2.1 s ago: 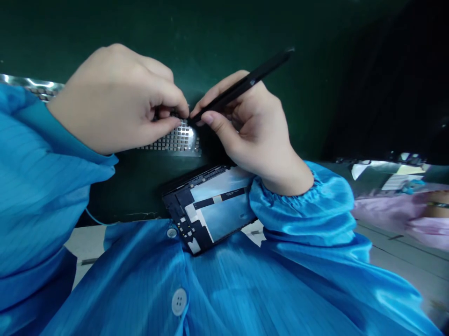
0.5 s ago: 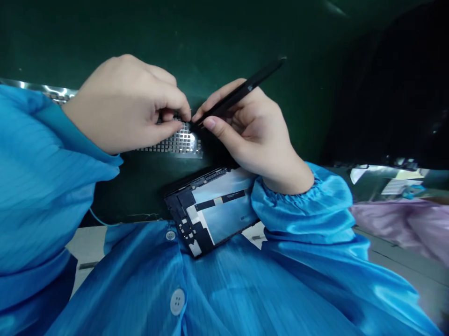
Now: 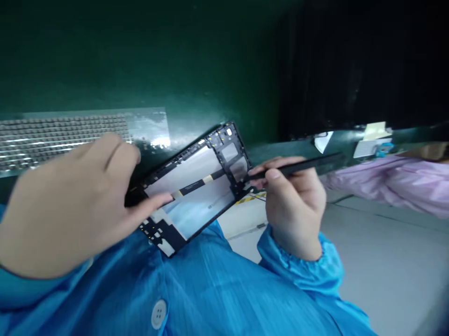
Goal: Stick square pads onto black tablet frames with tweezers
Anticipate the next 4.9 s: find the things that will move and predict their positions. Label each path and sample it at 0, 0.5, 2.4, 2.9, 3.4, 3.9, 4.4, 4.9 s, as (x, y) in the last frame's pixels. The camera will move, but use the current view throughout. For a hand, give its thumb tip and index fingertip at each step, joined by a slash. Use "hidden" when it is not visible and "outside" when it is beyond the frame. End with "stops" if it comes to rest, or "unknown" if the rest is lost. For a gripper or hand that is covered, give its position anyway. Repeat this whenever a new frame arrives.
black tweezers: (291, 168) (291, 197) hidden hidden hidden (144, 100) (160, 104) (187, 186)
clear sheet of square pads: (74, 138) (74, 138) (74, 138) (74, 138) (74, 138) (74, 150) (84, 145) (82, 143)
black tablet frame: (190, 189) (201, 185) hidden hidden hidden hidden hidden hidden
black tablet frame: hidden hidden hidden hidden (205, 202) (173, 194) stops
right hand: (269, 167)/(270, 165) (261, 195)/(267, 191) unknown

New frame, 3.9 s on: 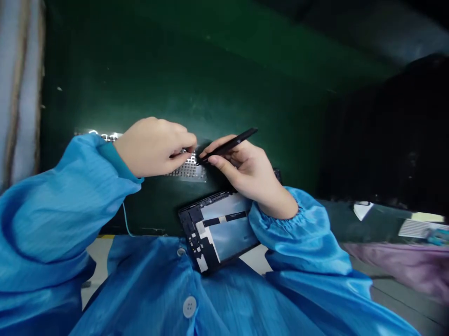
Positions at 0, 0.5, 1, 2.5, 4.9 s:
black tweezers: (229, 145) (248, 155) (245, 220) (254, 223) (237, 154)
clear sheet of square pads: (144, 157) (151, 155) (153, 154) (155, 155) (164, 156)
left hand: (188, 155)/(183, 155) (189, 155)/(183, 150) (200, 160)/(183, 147) (195, 158)/(187, 152) (196, 158)/(186, 154)
right hand: (206, 159)/(204, 152) (222, 168)/(222, 165) (219, 216)/(220, 208) (225, 212)/(229, 203) (212, 171)/(212, 165)

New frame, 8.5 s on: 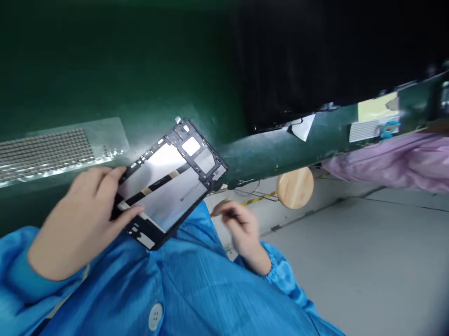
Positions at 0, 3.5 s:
black tweezers: (230, 214) (249, 214)
black tablet frame: (168, 185) (156, 185)
left hand: (146, 208)/(129, 170) (129, 192)/(116, 176)
right hand: (222, 215)/(218, 214) (232, 210)/(224, 217)

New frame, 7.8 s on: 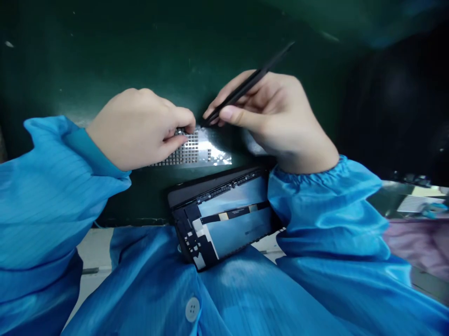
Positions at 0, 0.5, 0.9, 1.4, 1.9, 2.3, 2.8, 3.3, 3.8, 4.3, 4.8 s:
black tweezers: (247, 85) (254, 217) (280, 159) (243, 100) (271, 213) (263, 227) (272, 209) (271, 211) (271, 207) (270, 207) (266, 245)
left hand: (178, 136)/(183, 133) (184, 141)/(185, 138) (183, 141)/(184, 138) (183, 141)/(183, 133) (190, 138)/(186, 134) (192, 137)/(185, 133) (189, 139)/(185, 133) (191, 137)/(186, 134) (194, 137)/(185, 133) (198, 140)/(186, 134) (195, 138)/(185, 135)
right hand: (217, 121)/(219, 108) (219, 211)/(231, 206) (218, 177)/(225, 161) (202, 129)/(210, 115) (235, 208)/(249, 202) (223, 211)/(236, 203) (228, 209)/(239, 198) (227, 206)/(236, 197) (229, 203)/(237, 197) (230, 205)/(238, 198) (225, 213)/(224, 207)

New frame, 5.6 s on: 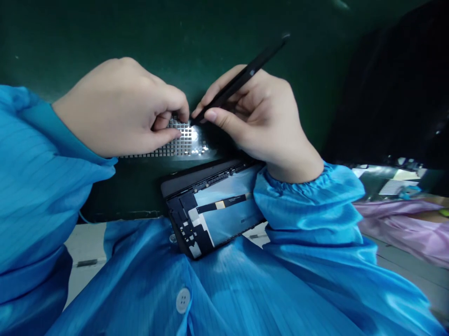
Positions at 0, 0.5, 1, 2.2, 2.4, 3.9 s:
black tweezers: (240, 79) (319, 179) (315, 174) (352, 158) (326, 168) hidden
clear sheet of square pads: (130, 138) (138, 136) (137, 137) (135, 139) (137, 136) (146, 150)
left hand: (188, 127)/(178, 123) (187, 130)/(177, 120) (179, 132)/(178, 118) (187, 127)/(177, 122) (183, 128)/(176, 120) (185, 161)/(173, 139)
right hand: (198, 127)/(207, 102) (275, 173)/(285, 166) (267, 172)/(279, 162) (303, 150)/(306, 150) (283, 162)/(291, 158) unknown

